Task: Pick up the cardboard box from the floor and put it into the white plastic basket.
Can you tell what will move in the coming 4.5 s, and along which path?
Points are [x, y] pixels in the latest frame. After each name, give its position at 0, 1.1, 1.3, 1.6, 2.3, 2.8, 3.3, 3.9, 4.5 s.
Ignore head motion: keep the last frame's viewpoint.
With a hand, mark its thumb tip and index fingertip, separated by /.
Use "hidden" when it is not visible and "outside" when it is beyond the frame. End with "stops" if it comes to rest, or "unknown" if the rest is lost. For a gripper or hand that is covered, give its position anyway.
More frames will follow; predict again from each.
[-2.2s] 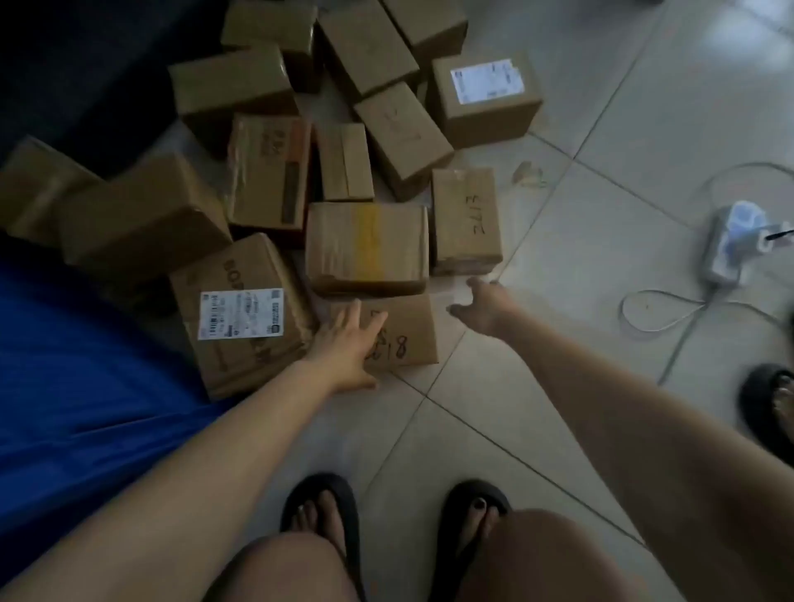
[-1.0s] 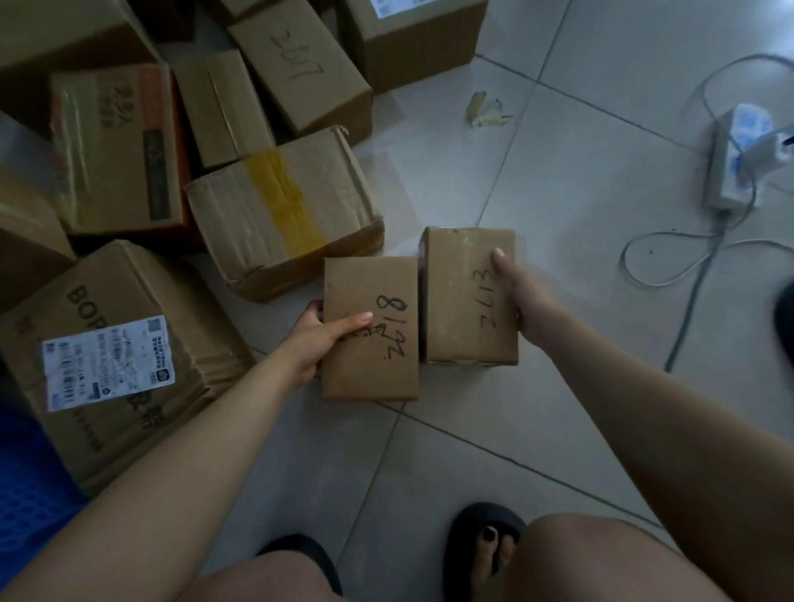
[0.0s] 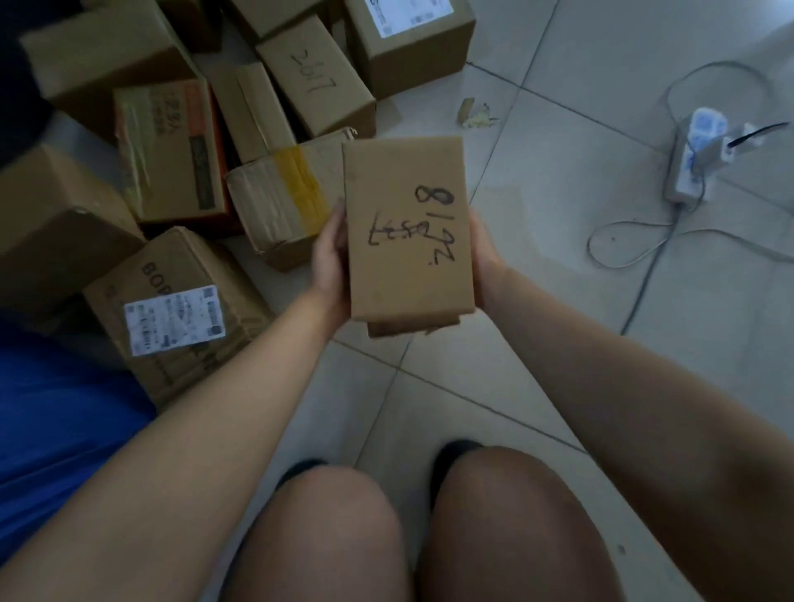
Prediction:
cardboard box with yellow tape: [292, 196] [292, 196] [292, 196] [292, 196] [292, 196] [292, 196] [292, 196] [312, 227] [321, 243]

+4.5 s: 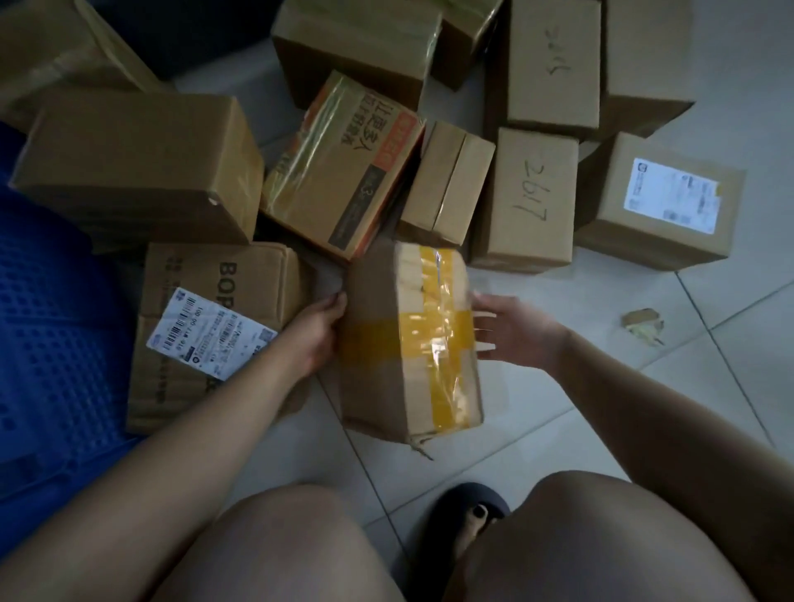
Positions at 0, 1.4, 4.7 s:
cardboard box with yellow tape: [409, 341] [377, 326] hidden
left hand: [353, 300]/[361, 295] [232, 311]/[127, 298] unknown
right hand: [465, 296]/[452, 313] [382, 313]/[395, 309] unknown

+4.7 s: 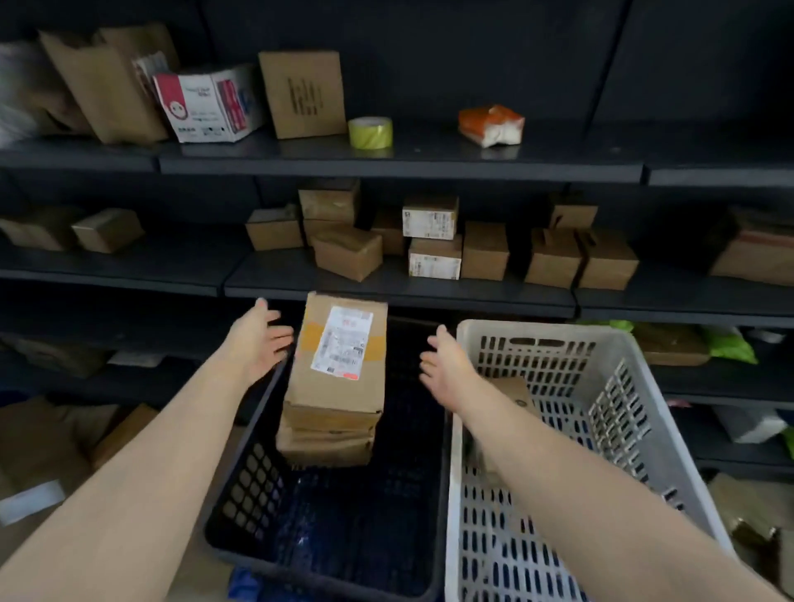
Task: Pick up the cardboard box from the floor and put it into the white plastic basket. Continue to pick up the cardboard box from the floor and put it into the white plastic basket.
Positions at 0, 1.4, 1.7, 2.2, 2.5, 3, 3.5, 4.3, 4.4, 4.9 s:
cardboard box marked 2616: [624, 533] [624, 533] [624, 533] [624, 533] [624, 533] [648, 548] [683, 558] outside outside outside
left hand: [271, 303]/[281, 317] outside outside outside [709, 600]/[705, 558] [683, 551]/[655, 508] [672, 528]/[681, 540] outside outside outside
right hand: [431, 328]/[419, 344] outside outside outside outside [708, 564]/[703, 559] [718, 548]/[704, 547] [748, 601]/outside outside outside

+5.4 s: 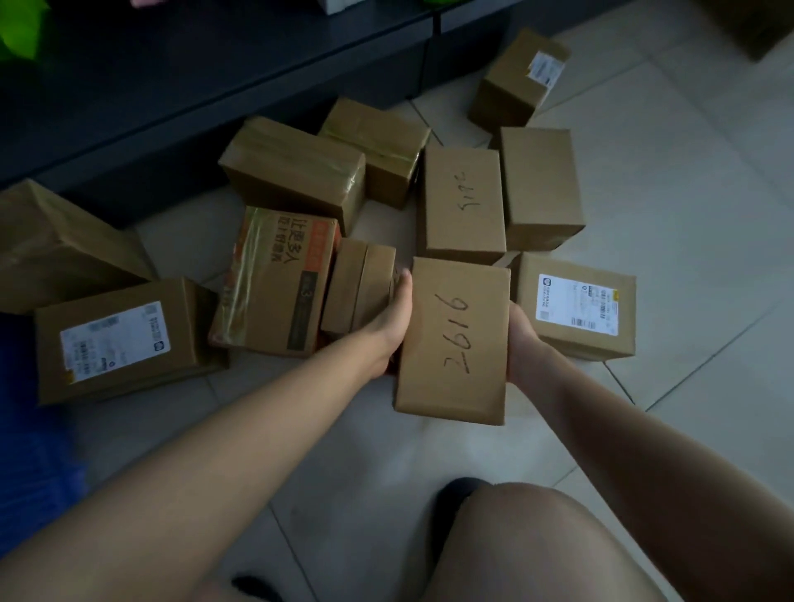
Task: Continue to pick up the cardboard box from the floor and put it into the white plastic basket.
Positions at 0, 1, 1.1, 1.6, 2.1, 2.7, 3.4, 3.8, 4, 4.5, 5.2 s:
cardboard box with orange side and Chinese print: [275, 281] [275, 281] [275, 281] [275, 281] [275, 281] [275, 281] [275, 281] [280, 286] [266, 283] [251, 253] [237, 271]

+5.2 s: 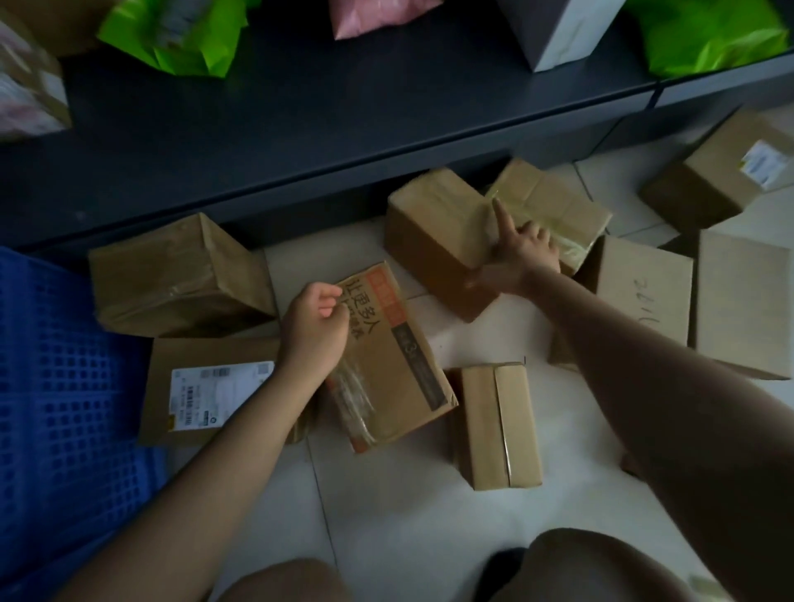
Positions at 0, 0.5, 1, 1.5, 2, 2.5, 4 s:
cardboard box with orange side and Chinese print: [385, 357] [368, 383] [368, 383] [372, 440] hidden hidden hidden
clear-taped cardboard box with shipping label: [444, 240] [470, 283] [418, 295] [375, 329] hidden hidden hidden
left hand: [339, 298]/[340, 285] [434, 291]/[436, 285] [338, 273]/[360, 268] [313, 339]/[364, 344] unknown
right hand: [462, 278]/[498, 200] [517, 299]/[511, 299] [465, 247]/[437, 268] [406, 299]/[382, 325] unknown

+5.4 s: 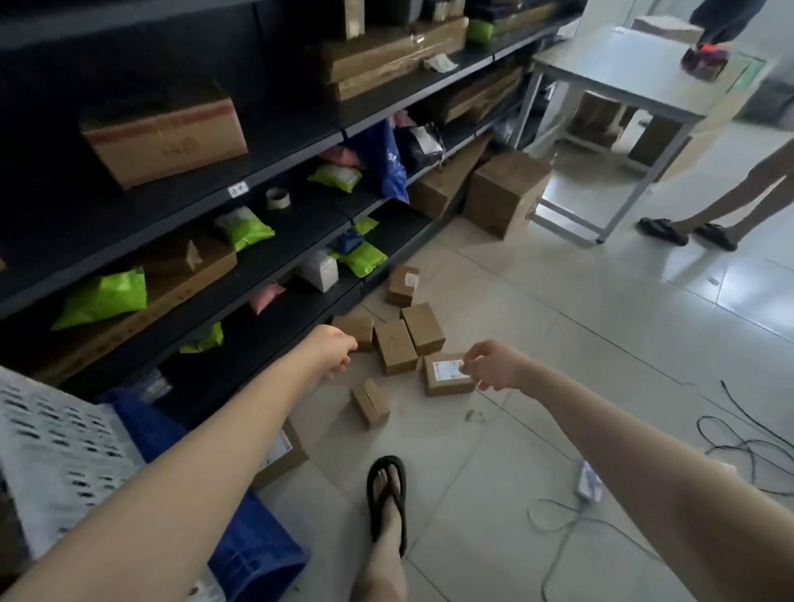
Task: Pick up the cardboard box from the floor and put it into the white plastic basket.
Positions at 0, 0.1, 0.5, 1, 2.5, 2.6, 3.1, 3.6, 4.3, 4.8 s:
labelled cardboard box marked 2612: [448, 374] [448, 374] [448, 374] [448, 374] [391, 335] [393, 329] [391, 263] [300, 173] outside outside
cardboard box marked 2615: [396, 346] [396, 346] [396, 346] [396, 346] [396, 365] [397, 358] [407, 300] [337, 249] outside outside
left hand: [352, 341]/[355, 345] [357, 321]/[357, 325] [369, 344]/[371, 343] [389, 368]/[392, 369] [374, 334]/[385, 340] [374, 327]/[387, 332] [348, 258]/[371, 277] [248, 178]/[273, 208] outside outside
right hand: [465, 367]/[465, 364] [463, 342]/[463, 342] [456, 345]/[462, 348] [446, 390]/[430, 357] [410, 336]/[403, 338] [408, 330]/[401, 334] [410, 249]/[404, 251] [327, 168]/[325, 168] outside [27, 388]/[39, 391]

